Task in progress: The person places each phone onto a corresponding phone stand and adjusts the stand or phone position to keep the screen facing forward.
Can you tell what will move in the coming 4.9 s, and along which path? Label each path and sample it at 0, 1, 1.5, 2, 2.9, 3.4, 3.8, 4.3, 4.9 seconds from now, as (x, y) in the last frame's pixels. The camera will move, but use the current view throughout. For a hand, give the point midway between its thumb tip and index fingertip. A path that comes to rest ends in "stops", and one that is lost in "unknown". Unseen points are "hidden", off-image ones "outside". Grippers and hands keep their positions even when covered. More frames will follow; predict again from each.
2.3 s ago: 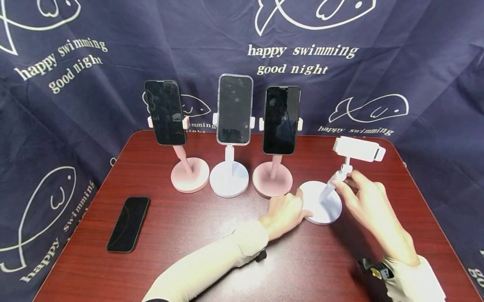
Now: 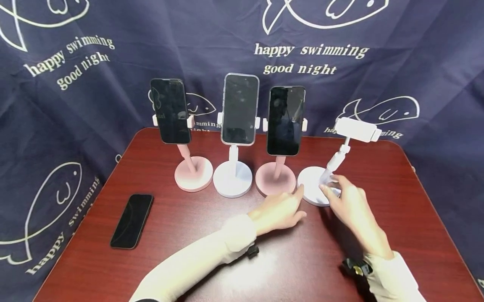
black smartphone: (132, 221) (132, 221) (132, 221) (132, 221) (146, 224) (181, 233) (207, 250) (233, 259) (242, 259)
left hand: (308, 199) (233, 214) (204, 211) (170, 196) (150, 207) (186, 212) (211, 224) (241, 232) (243, 242)
right hand: (331, 182) (310, 215) (310, 217) (307, 216) (307, 214) (303, 215) (283, 229) (257, 239) (263, 241)

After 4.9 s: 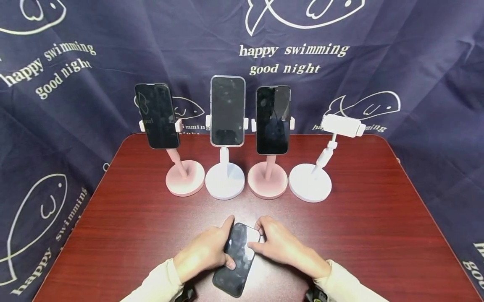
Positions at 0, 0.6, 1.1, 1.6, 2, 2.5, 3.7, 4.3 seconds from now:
black smartphone: (237, 259) (262, 227) (308, 193) (346, 144) (361, 108) (354, 108) (354, 119) (351, 124)
left hand: (238, 243) (258, 238) (300, 204) (329, 160) (340, 115) (334, 97) (346, 129) (341, 138)
right hand: (257, 240) (278, 208) (313, 174) (357, 121) (375, 85) (372, 88) (371, 99) (367, 105)

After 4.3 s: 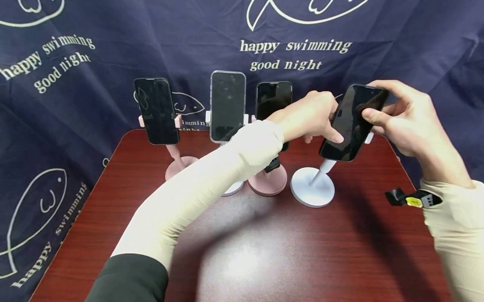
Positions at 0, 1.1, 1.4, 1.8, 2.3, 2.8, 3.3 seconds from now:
left hand: (342, 136) (343, 134) (346, 134) (336, 141) (334, 140) (342, 129) (335, 122)

